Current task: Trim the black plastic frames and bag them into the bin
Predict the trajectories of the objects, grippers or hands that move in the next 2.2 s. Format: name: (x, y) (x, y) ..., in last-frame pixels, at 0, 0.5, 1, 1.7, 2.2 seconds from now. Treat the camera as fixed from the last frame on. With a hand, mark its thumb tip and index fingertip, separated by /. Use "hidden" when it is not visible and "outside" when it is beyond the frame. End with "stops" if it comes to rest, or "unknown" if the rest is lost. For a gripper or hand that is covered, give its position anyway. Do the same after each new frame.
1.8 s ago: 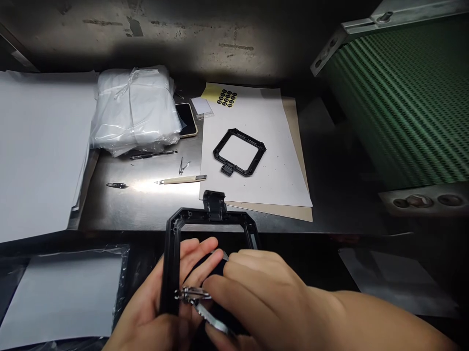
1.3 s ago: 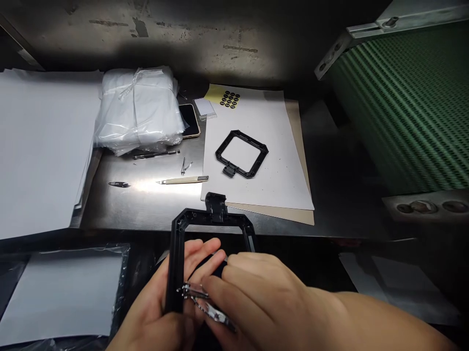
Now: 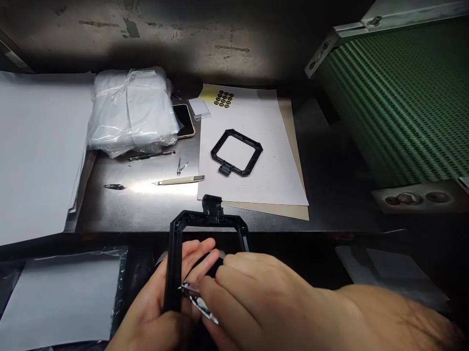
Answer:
black plastic frame: (208, 272) (208, 271) (208, 271) (215, 276) (216, 279)
silver nail clipper: (198, 301) (198, 301) (198, 300) (205, 295) hidden
left hand: (198, 285)/(197, 240) (203, 291)/(195, 245) (199, 308)/(197, 244) (206, 314)/(195, 244) (208, 303)/(201, 246)
right hand: (210, 314)/(194, 312) (213, 303)/(208, 314) (209, 314)/(203, 317) (219, 303)/(212, 299) unknown

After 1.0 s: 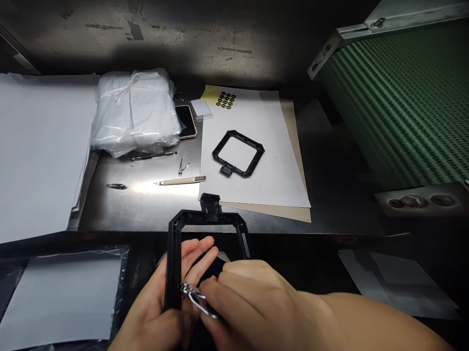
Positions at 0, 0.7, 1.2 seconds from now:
black plastic frame: (208, 271) (216, 276) (217, 279)
left hand: (199, 308)/(198, 244) (206, 314)/(196, 244) (208, 303)/(202, 245)
right hand: (209, 313)/(203, 316) (219, 302)/(213, 298) unknown

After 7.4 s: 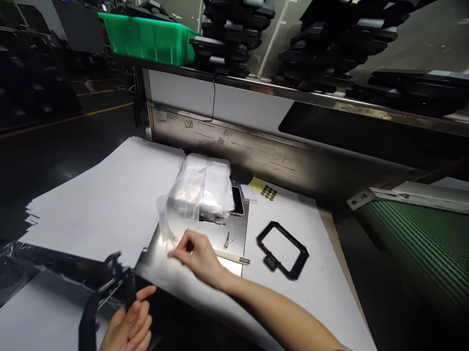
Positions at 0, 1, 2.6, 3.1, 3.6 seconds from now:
black plastic frame: (107, 307) outside outside outside outside
clear plastic bag: (178, 219) (132, 348) outside outside outside
left hand: (143, 297)/(156, 297) outside outside unknown
right hand: (171, 247)/(181, 251) (135, 288)/(147, 309) outside outside (140, 347)/outside

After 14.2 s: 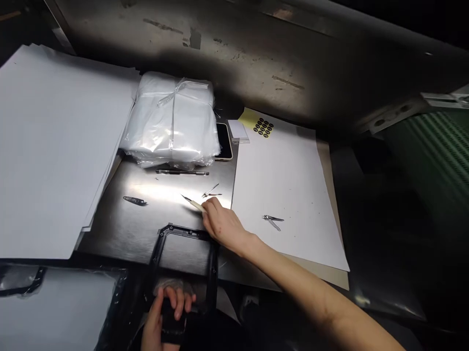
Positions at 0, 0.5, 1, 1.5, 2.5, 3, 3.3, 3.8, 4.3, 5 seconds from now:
cream-handled craft knife: (202, 209) (213, 234) (210, 236) (210, 238) (208, 240) (213, 244) (216, 244) (213, 235) (213, 242) (212, 247)
left hand: (166, 285)/(173, 306) (167, 280)/(171, 302) (167, 279)/(171, 300) (169, 279)/(172, 299) (162, 280)/(168, 298) (161, 281)/(167, 298) (162, 281)/(168, 300) (164, 280)/(171, 298) stops
right hand: (204, 214)/(202, 211) (208, 234)/(200, 235) (200, 235)/(195, 233) (198, 235)/(195, 236) (198, 238)/(195, 244) (202, 242)/(201, 246) (209, 242)/(204, 247) (202, 236)/(208, 244) (201, 241)/(206, 247) (198, 242)/(203, 252)

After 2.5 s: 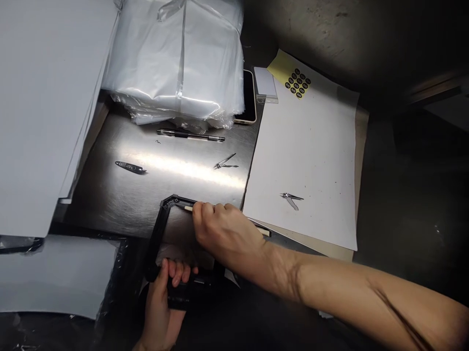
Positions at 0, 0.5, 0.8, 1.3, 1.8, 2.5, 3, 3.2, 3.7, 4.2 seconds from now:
cream-handled craft knife: (222, 219) (228, 224) (232, 224) (227, 213) (226, 221) (225, 226) (236, 190) stops
right hand: (211, 217)/(206, 223) (215, 221)/(213, 226) (225, 222)/(216, 226) (215, 214)/(221, 223) (213, 219)/(217, 226) (209, 220)/(214, 231) (229, 194)/(222, 185) (191, 207)/(191, 207) (189, 206)/(188, 206) (198, 203)/(194, 209)

